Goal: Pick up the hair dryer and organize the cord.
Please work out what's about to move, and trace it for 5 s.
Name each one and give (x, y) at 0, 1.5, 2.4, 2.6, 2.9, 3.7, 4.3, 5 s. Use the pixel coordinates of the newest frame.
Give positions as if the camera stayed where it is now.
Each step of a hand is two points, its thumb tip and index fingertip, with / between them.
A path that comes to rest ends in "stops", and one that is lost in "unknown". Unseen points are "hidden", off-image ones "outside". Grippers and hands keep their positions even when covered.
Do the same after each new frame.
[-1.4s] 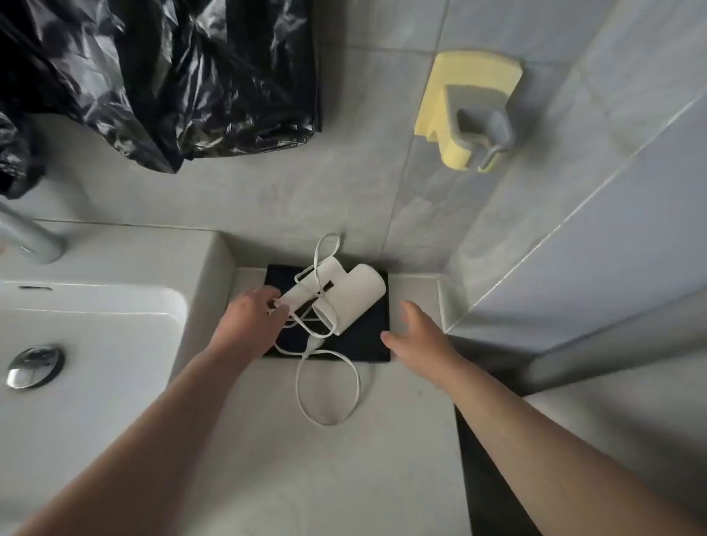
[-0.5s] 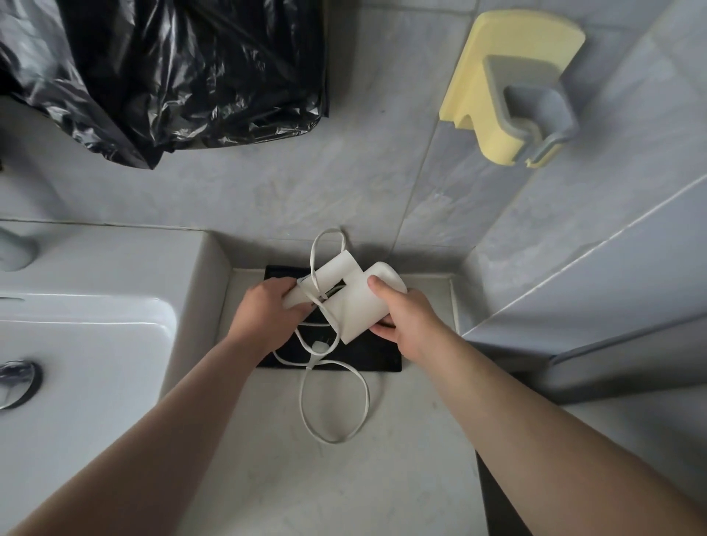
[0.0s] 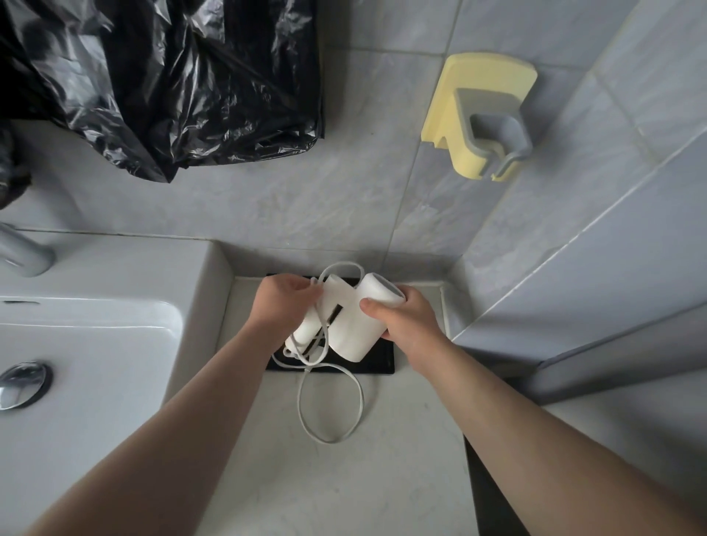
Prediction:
white hair dryer with cord: (349, 316) (382, 288) (416, 279) (418, 287) (425, 301) (325, 468) hidden hidden
left hand: (314, 289)/(305, 307) (325, 271)/(303, 303) (335, 287)/(300, 317) (339, 304)/(300, 338) (349, 342)/(287, 364) unknown
right hand: (361, 302)/(378, 290) (409, 277)/(424, 252) (437, 282)/(436, 228) (431, 304)/(436, 229) (456, 320)/(433, 230) unknown

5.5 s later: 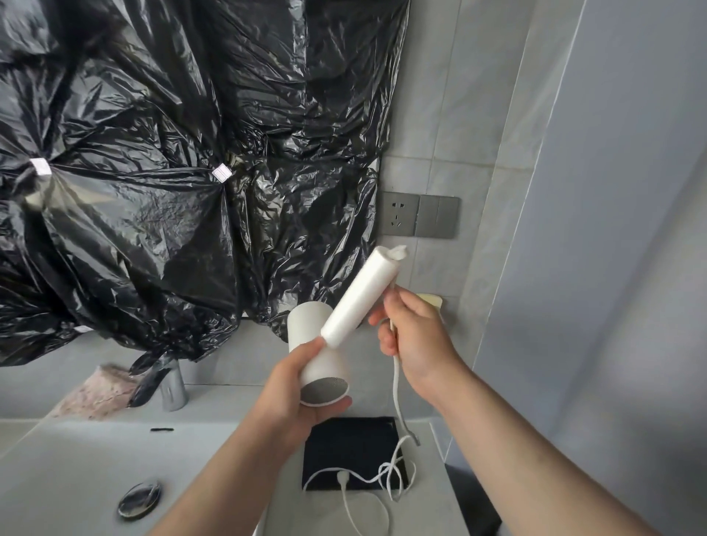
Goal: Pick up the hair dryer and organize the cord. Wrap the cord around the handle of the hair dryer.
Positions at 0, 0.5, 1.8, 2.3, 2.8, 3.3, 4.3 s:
white hair dryer with cord: (328, 335) (318, 326) (390, 361) (414, 415) (400, 465) outside outside
left hand: (326, 343)/(335, 353) (313, 336)/(334, 341) (366, 354)/(361, 315) (386, 416)/(374, 391) (356, 499)/(338, 474) outside outside
right hand: (385, 293)/(370, 306) (362, 313)/(367, 329) (398, 335)/(413, 360) (424, 406)/(423, 405) (415, 470)/(409, 439) outside outside

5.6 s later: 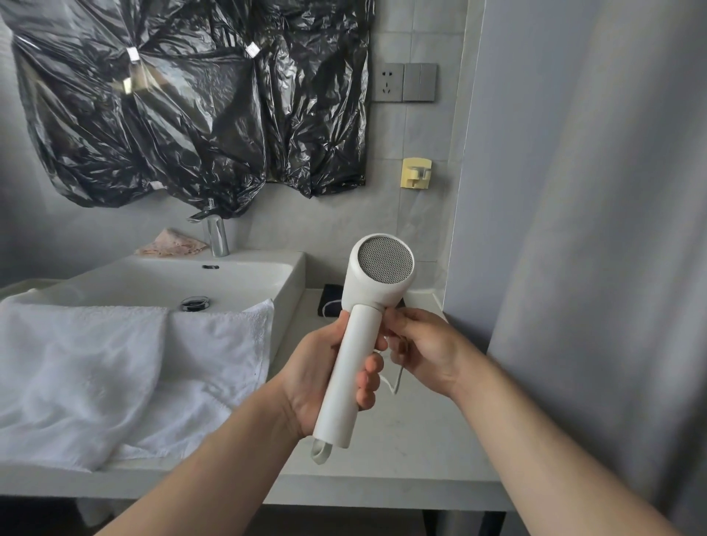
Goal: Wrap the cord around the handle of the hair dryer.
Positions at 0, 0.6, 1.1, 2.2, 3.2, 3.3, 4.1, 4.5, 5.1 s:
white hair dryer with cord: (368, 309) (379, 305) (379, 301) (374, 295) (388, 288) (386, 286) (378, 280) (371, 284) (359, 286)
left hand: (356, 308)/(384, 350) (369, 311)/(404, 363) (355, 315)/(365, 333) (376, 337)/(359, 340) (371, 319)/(408, 331) (377, 322)/(407, 332) (373, 331)/(354, 331) (371, 327)/(349, 343) (363, 311)/(381, 339)
right hand: (380, 312)/(380, 325) (384, 309)/(379, 302) (393, 314)/(400, 303) (386, 307)/(410, 283) (397, 301)/(375, 314) (398, 303)/(388, 317) (380, 299)/(383, 307) (379, 308)/(380, 304) (380, 298)/(377, 296)

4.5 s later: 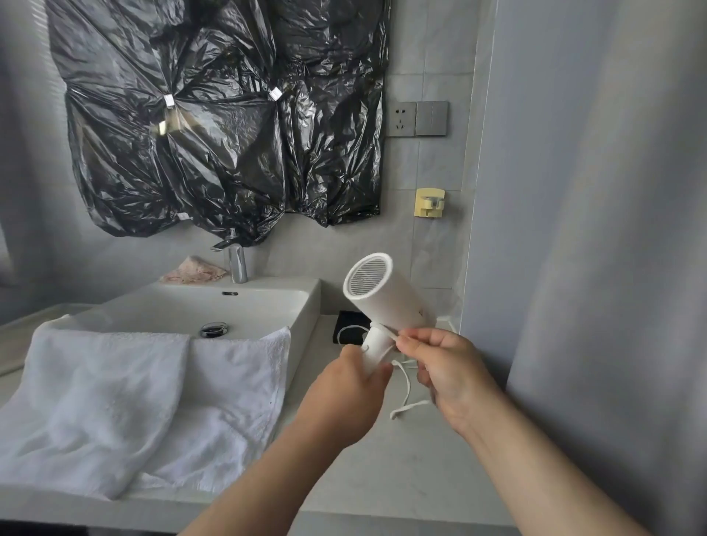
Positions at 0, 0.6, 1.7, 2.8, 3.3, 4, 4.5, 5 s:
white hair dryer with cord: (387, 315) (376, 317) (404, 323) (406, 343) (394, 319) (378, 292) (367, 298) (383, 307)
left hand: (388, 359)/(366, 375) (379, 343)/(398, 371) (380, 324)/(354, 345) (414, 352)/(400, 298) (408, 316)/(378, 291) (386, 301)/(349, 282) (385, 316)/(350, 287) (405, 338)/(351, 278)
right hand: (395, 340)/(396, 335) (396, 329)/(393, 327) (413, 333)/(394, 344) (417, 353)/(415, 371) (420, 323)/(407, 321) (392, 330)/(372, 338) (404, 313)/(406, 324) (410, 306)/(407, 316)

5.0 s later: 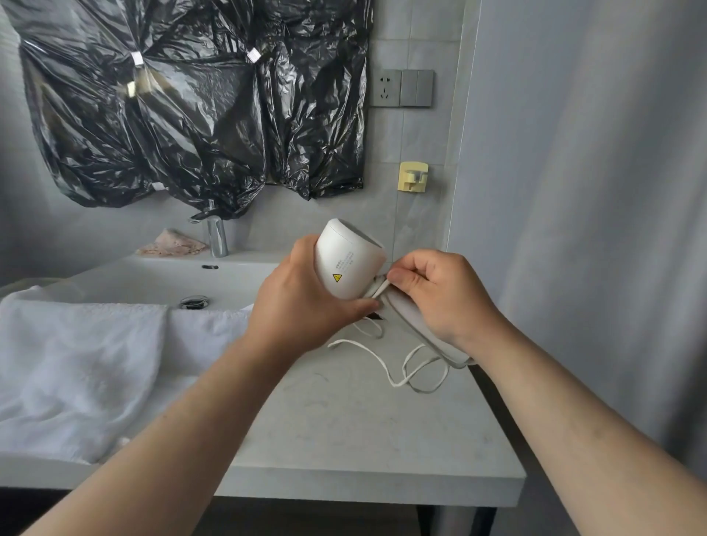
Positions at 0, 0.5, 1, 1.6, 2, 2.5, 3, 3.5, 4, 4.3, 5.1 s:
white hair dryer with cord: (360, 272) (359, 283) (352, 272) (345, 263) (349, 271) (356, 275) (358, 282) (358, 283) (355, 286) (343, 273) (348, 266)
left hand: (380, 302)/(329, 244) (368, 296)/(344, 261) (359, 264)/(343, 270) (359, 267)/(316, 257) (362, 287)/(326, 255) (382, 316)/(320, 235) (378, 312)/(325, 245) (370, 317)/(335, 229) (366, 288)/(339, 264) (359, 271)/(314, 250) (362, 290)/(319, 227)
right hand: (387, 271)/(383, 281) (391, 282)/(389, 286) (375, 293)/(372, 290) (367, 307)/(355, 310) (381, 282)/(382, 275) (386, 286)/(391, 292) (379, 295)/(390, 296) (384, 303)/(381, 295) (384, 287)/(381, 268) (374, 296)/(356, 292) (379, 287)/(395, 305)

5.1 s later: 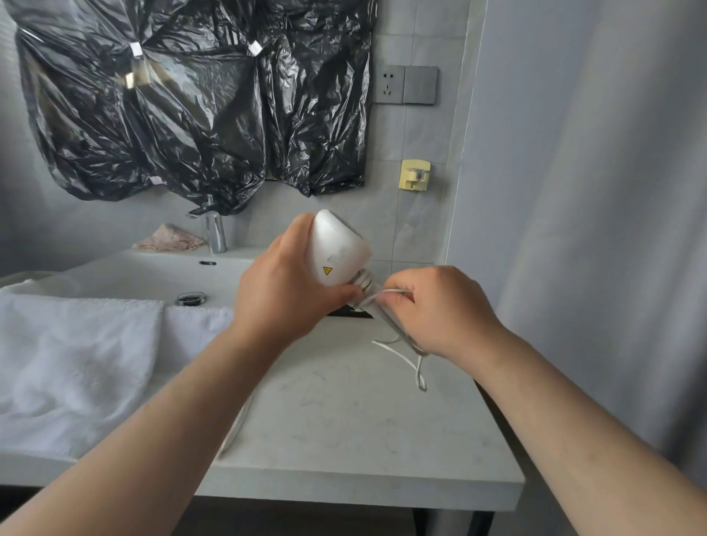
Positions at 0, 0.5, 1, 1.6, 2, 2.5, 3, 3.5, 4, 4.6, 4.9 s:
white hair dryer with cord: (348, 265) (357, 272) (349, 285) (347, 292) (348, 285) (331, 272) (338, 255) (320, 248) (304, 237) (338, 260) (342, 260)
left hand: (362, 290)/(319, 224) (383, 323)/(321, 219) (366, 301)/(338, 254) (357, 292)/(346, 262) (354, 271)/(337, 266) (348, 256)/(305, 245) (363, 261)/(314, 228) (338, 246)/(289, 225) (322, 237)/(270, 211) (357, 270)/(315, 227) (359, 270)/(319, 216)
right hand: (379, 287)/(396, 305) (383, 286)/(392, 300) (375, 302)/(387, 306) (387, 285)/(391, 311) (379, 300)/(374, 302) (364, 305)/(354, 319) (381, 336)/(358, 329) (406, 304)/(360, 312) (385, 346)/(361, 308) (368, 291)/(378, 281) (375, 285)/(393, 292)

